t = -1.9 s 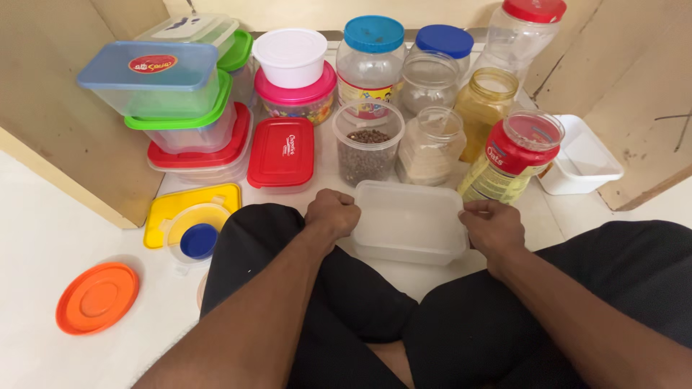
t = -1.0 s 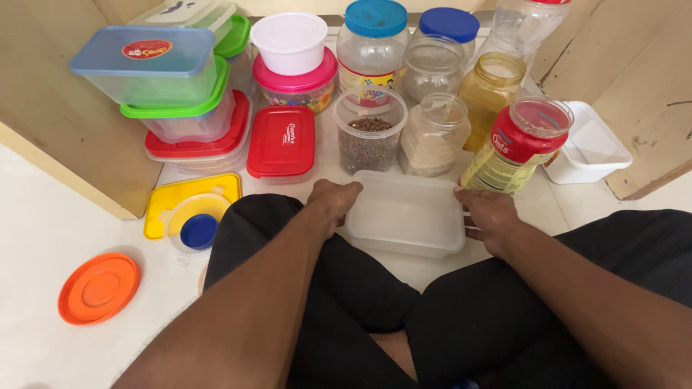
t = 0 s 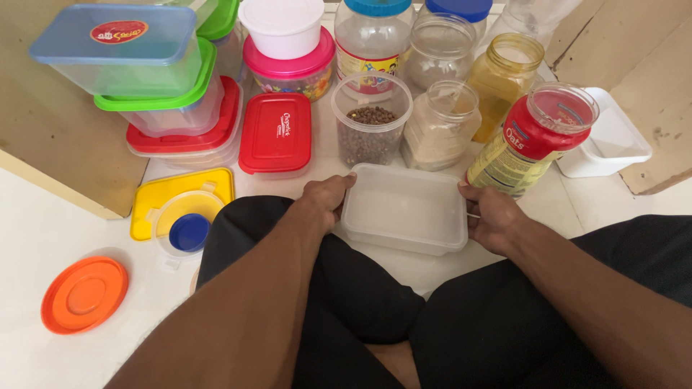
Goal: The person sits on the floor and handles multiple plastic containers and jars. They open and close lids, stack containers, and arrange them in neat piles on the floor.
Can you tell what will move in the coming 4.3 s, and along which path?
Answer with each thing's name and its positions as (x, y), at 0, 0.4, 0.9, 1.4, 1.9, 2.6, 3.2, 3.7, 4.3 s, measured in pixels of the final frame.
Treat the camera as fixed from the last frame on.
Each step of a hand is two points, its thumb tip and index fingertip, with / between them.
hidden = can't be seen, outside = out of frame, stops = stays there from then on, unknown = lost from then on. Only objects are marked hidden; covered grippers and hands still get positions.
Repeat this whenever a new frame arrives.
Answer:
translucent rectangular container with clear lid: (404, 210) (405, 210) (408, 204) (409, 205) (408, 195) (409, 192) (415, 192) (419, 225) (405, 214)
left hand: (354, 173)/(353, 184) (356, 175)/(353, 186) (356, 173)/(356, 180) (357, 184)/(353, 198) (354, 200)/(357, 196) (356, 199)/(356, 202) (366, 209)/(358, 193) (377, 186)/(369, 194) (377, 186)/(374, 195)
right hand: (460, 184)/(455, 187) (459, 185)/(450, 193) (459, 178)/(454, 182) (458, 195)/(464, 198) (460, 201)/(464, 205) (461, 199)/(464, 204) (459, 208)/(458, 213) (471, 197)/(471, 197) (449, 199)/(446, 206)

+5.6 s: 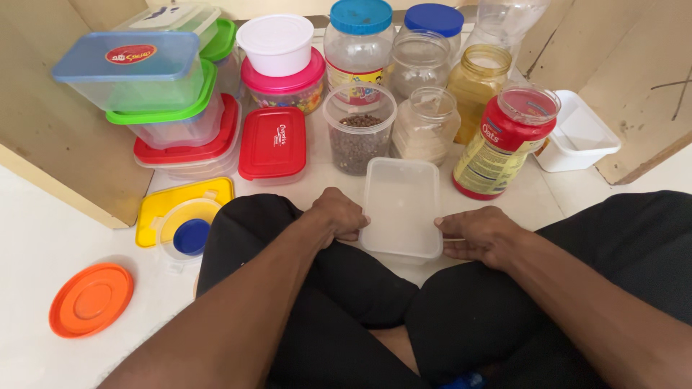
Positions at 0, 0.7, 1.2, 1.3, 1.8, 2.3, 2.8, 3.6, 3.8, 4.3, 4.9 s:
translucent rectangular container with clear lid: (402, 209) (407, 192) (421, 207) (424, 212) (421, 213) (419, 214) (420, 194) (414, 212) (413, 211) (403, 201) (408, 215)
left hand: (368, 218)/(359, 221) (364, 181)/(359, 179) (349, 156)/(375, 183) (355, 156)/(379, 187) (343, 167)/(354, 207) (349, 163)/(363, 201) (332, 160)/(360, 176) (334, 163)/(355, 202) (334, 162)/(353, 200) (324, 155)/(365, 162) (347, 160)/(370, 199)
right hand: (439, 222)/(439, 227) (431, 221)/(428, 228) (505, 144)/(474, 170) (486, 146)/(434, 178) (492, 157)/(476, 181) (485, 159)/(481, 190) (508, 169)/(463, 192) (467, 156)/(472, 186) (466, 158)/(480, 187) (470, 174)/(455, 195) (453, 175)/(438, 193)

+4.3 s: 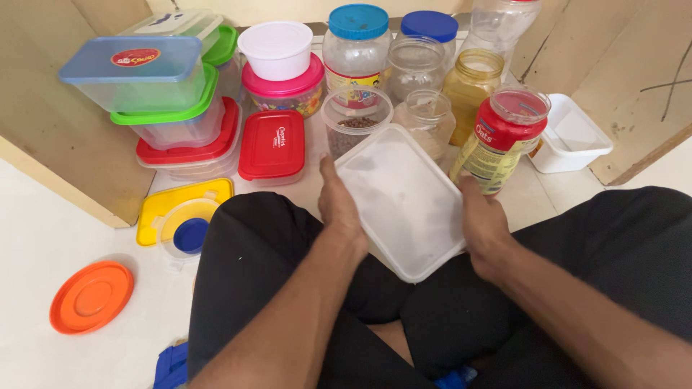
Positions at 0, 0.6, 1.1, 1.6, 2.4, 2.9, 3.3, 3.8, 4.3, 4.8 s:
translucent rectangular container with clear lid: (401, 201) (406, 214) (406, 214) (412, 205) (421, 212) (412, 192) (424, 207) (423, 205) (409, 182) (423, 202)
left hand: (324, 155)/(364, 163) (346, 160)/(369, 199) (349, 160)/(369, 192) (362, 175)/(373, 202) (378, 175)/(390, 210) (340, 167)/(355, 202) (353, 177)/(366, 216) (353, 172)/(372, 204) (334, 168)/(351, 204) (350, 168)/(359, 210)
right hand: (467, 175)/(452, 196) (449, 175)/(435, 194) (448, 177)/(433, 201) (458, 169)/(417, 177) (473, 155)/(427, 165) (485, 168)/(445, 169) (494, 150)/(474, 178) (499, 152)/(473, 183) (489, 150)/(470, 165) (486, 146)/(475, 180)

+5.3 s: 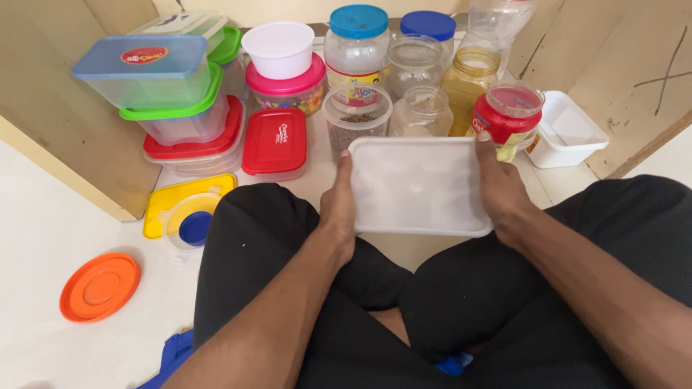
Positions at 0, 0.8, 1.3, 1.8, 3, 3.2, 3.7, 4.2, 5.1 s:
translucent rectangular container with clear lid: (418, 187) (403, 196) (412, 216) (413, 215) (336, 130) (322, 116) (286, 108) (265, 115) (260, 125)
left hand: (344, 153)/(367, 177) (339, 161)/(373, 183) (355, 166)/(363, 204) (358, 153)/(379, 188) (286, 105)/(295, 121) (274, 132)/(270, 133) (244, 135)/(244, 131) (226, 142)/(225, 136) (248, 154)/(235, 147)
right hand: (485, 136)/(463, 172) (444, 151)/(427, 169) (445, 148)/(429, 163) (438, 133)/(421, 151) (374, 131)/(376, 136) (361, 119)/(364, 127) (324, 122)/(325, 102) (303, 136)/(301, 126) (287, 142)/(296, 125)

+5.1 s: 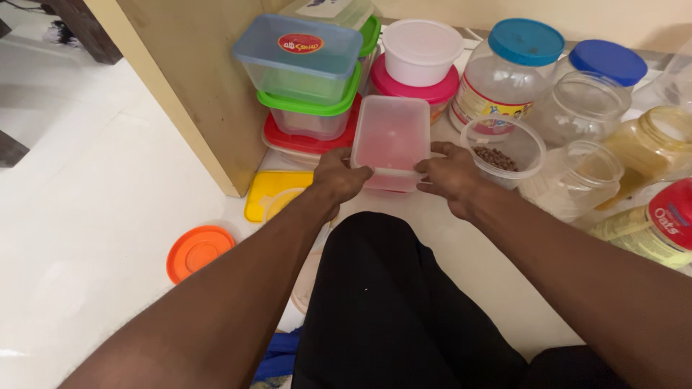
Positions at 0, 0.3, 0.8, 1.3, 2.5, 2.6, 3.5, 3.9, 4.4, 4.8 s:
left hand: (372, 169)/(357, 154) (370, 160)/(352, 145) (366, 156)/(365, 172) (365, 159)/(335, 170) (474, 171)/(477, 177) (499, 168)/(504, 178) outside outside outside outside
right hand: (417, 168)/(426, 148) (414, 161)/(428, 145) (409, 160)/(415, 161) (412, 162)/(423, 162) (596, 186)/(570, 181) (622, 185)/(591, 181) outside outside outside outside

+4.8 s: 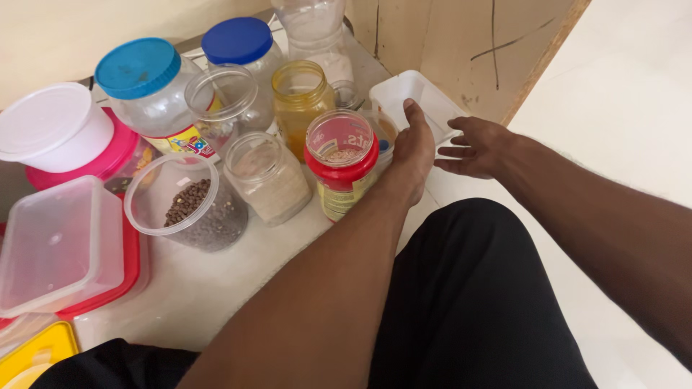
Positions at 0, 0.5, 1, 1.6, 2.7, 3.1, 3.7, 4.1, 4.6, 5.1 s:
white rectangular plastic tub: (418, 109) (419, 107) (428, 96) (431, 89) (184, 282) (231, 284) (256, 284) (256, 283) (261, 279) (263, 277)
left hand: (408, 104)/(417, 134) (402, 106)/(415, 135) (416, 101)/(435, 125) (414, 99)/(393, 105) (97, 305)/(120, 287) (167, 315)/(171, 298) (199, 321)/(199, 305) (198, 334)/(199, 302) (204, 328)/(194, 298) (192, 324)/(177, 296)
right hand: (452, 124)/(452, 128) (446, 133)/(443, 137) (464, 127)/(457, 130) (488, 128)/(479, 137) (284, 214)/(293, 219) (299, 239)/(305, 241) (308, 248)/(314, 246) stops

